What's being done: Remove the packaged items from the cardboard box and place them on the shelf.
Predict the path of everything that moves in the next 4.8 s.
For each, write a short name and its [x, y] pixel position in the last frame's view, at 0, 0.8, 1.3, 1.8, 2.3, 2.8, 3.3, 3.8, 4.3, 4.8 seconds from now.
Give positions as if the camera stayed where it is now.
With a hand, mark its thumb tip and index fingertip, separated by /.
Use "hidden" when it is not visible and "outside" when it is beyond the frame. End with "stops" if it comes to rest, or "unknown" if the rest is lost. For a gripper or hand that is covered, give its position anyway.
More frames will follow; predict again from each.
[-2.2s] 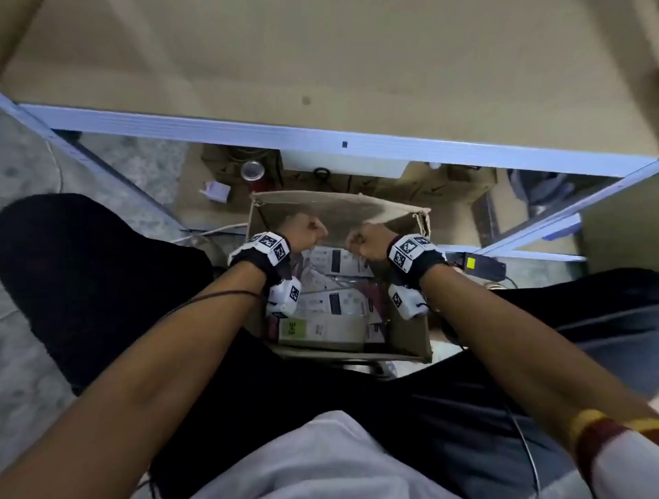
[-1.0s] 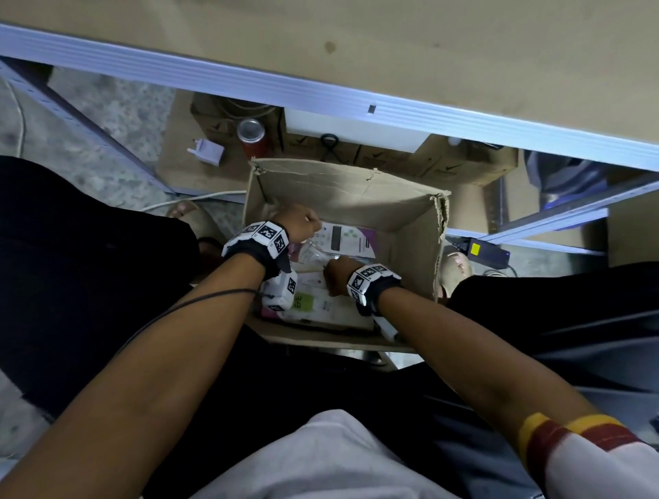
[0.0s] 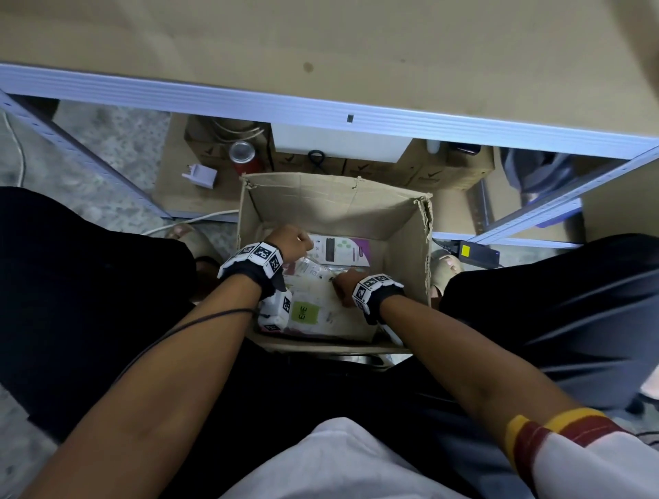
cream packet with green label: [327, 318] [363, 235] [342, 224] [353, 224] [351, 225] [344, 232] [362, 239] [415, 147] [442, 30] outside
pink and white packet: [333, 309] [333, 309] [333, 309] [333, 309] [334, 300] [335, 303] [351, 291] [368, 236] outside outside
left hand: [310, 244]/[311, 249] [299, 259]/[290, 253] [306, 273]/[303, 264] [302, 300]/[302, 279] [297, 277]/[294, 255] [308, 284]/[307, 276] [323, 251]/[327, 248] [345, 158]/[344, 146] outside outside
right hand: [352, 304]/[339, 286] [371, 222]/[371, 222] [352, 206]/[350, 213] [361, 208]/[357, 212] [362, 208]/[356, 213] [357, 210]/[353, 214] [362, 201]/[358, 204] [435, 124]/[428, 123] outside outside

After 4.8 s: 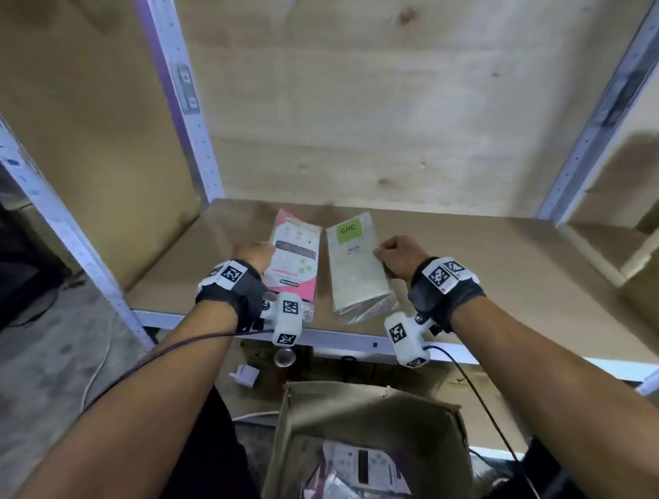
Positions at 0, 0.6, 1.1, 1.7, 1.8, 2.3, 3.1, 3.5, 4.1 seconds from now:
cream packet with green label: [356, 265] [300, 239] [274, 230] stops
pink and white packet: [293, 257] [258, 232] [238, 226] [235, 217] stops
left hand: [270, 247]/[271, 249] [233, 228]/[235, 229] [220, 211]/[219, 221] [248, 223]/[249, 222] [266, 243]/[268, 245] [354, 433]/[349, 438] [344, 467]/[335, 480] [338, 471]/[329, 488] [335, 466]/[326, 474]
right hand: [376, 251]/[376, 259] [318, 235]/[322, 239] [295, 229]/[297, 227] [331, 263]/[326, 264] [345, 289]/[339, 289] [398, 454]/[394, 469] outside outside outside

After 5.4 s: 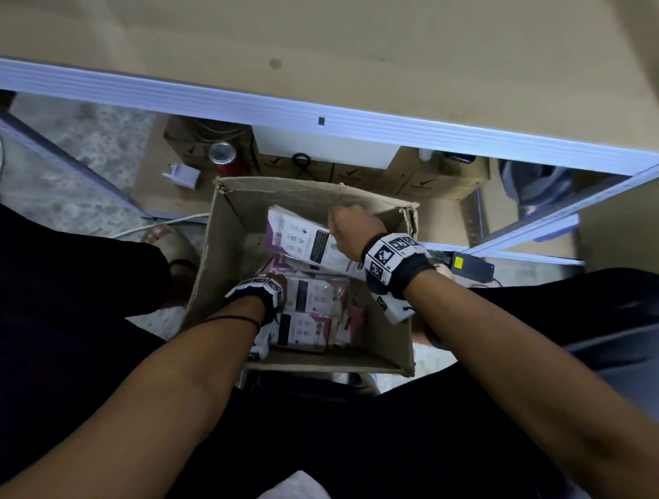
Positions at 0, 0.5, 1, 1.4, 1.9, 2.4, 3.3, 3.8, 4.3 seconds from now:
purple and white packet: [314, 245] [318, 246] [315, 251] [312, 249] [320, 238] [321, 221] [428, 14] outside outside
pink and white packet: [309, 295] [311, 297] [311, 297] [316, 296] [298, 296] [291, 277] outside outside outside
left hand: [280, 304]/[276, 287] [278, 314]/[283, 292] [282, 314]/[284, 301] [293, 307]/[292, 294] [288, 280]/[283, 264] [270, 244]/[278, 245] outside outside outside
right hand: [342, 232]/[335, 228] [345, 233]/[339, 233] [341, 240]/[334, 242] [340, 235]/[332, 235] [347, 225]/[340, 217] [366, 189]/[351, 180] outside outside outside

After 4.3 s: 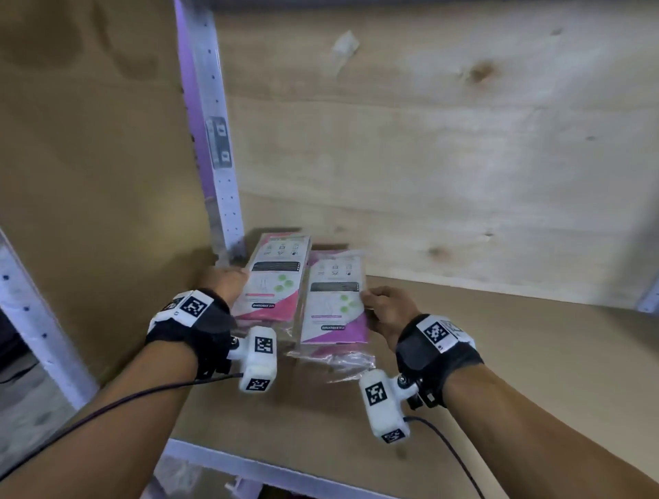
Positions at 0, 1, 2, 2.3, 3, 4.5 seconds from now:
purple and white packet: [335, 298] [308, 299] stops
pink and white packet: [274, 278] [255, 289] stops
left hand: [247, 273]/[240, 277] [253, 275]/[251, 284] outside outside outside outside
right hand: [360, 297]/[356, 305] [357, 318]/[358, 320] outside outside outside outside

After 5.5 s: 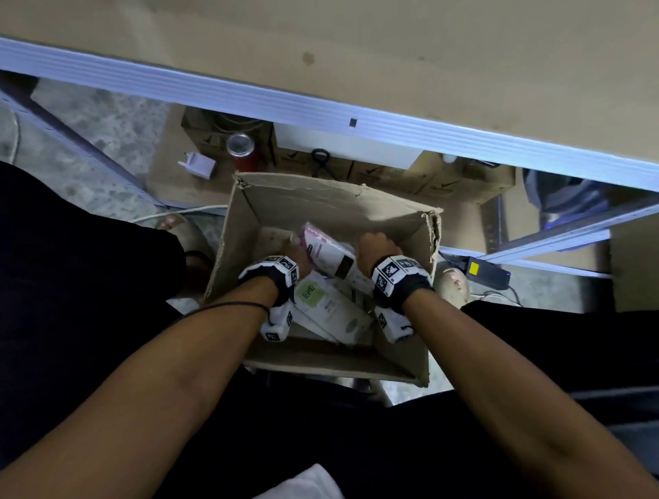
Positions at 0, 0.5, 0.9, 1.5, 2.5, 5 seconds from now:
pink and white packet: [338, 259] [337, 248] [340, 254] [340, 256] [345, 234] outside
cream packet with green label: [332, 309] [332, 309] [332, 309] [328, 316] [308, 354] outside
left hand: [309, 261]/[301, 250] [323, 273]/[322, 268] [295, 275]/[297, 270] [295, 277]/[295, 277] [286, 270]/[293, 272] outside
right hand: [361, 251]/[362, 249] [365, 247]/[362, 238] [365, 251]/[361, 244] [365, 254]/[363, 248] [382, 222]/[376, 206] outside

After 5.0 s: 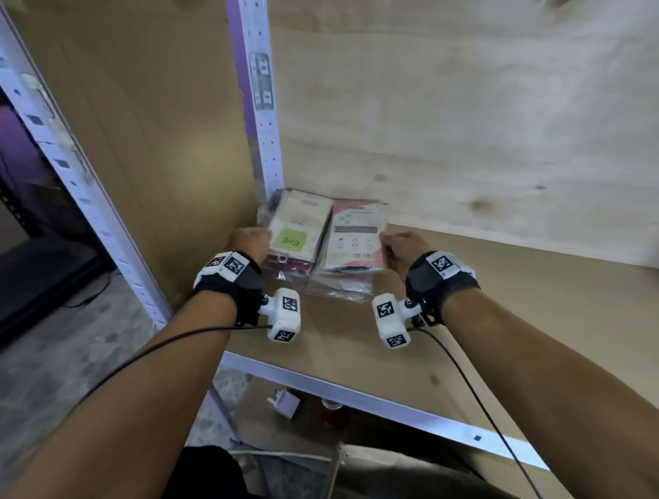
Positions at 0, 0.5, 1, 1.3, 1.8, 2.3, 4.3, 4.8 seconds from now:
left hand: [267, 234]/[268, 241] [284, 232]/[281, 237] [366, 331]/[367, 328] [428, 476]/[428, 483] outside outside outside outside
right hand: [378, 239]/[379, 247] [393, 244]/[388, 238] [459, 374]/[459, 373] outside outside outside unknown

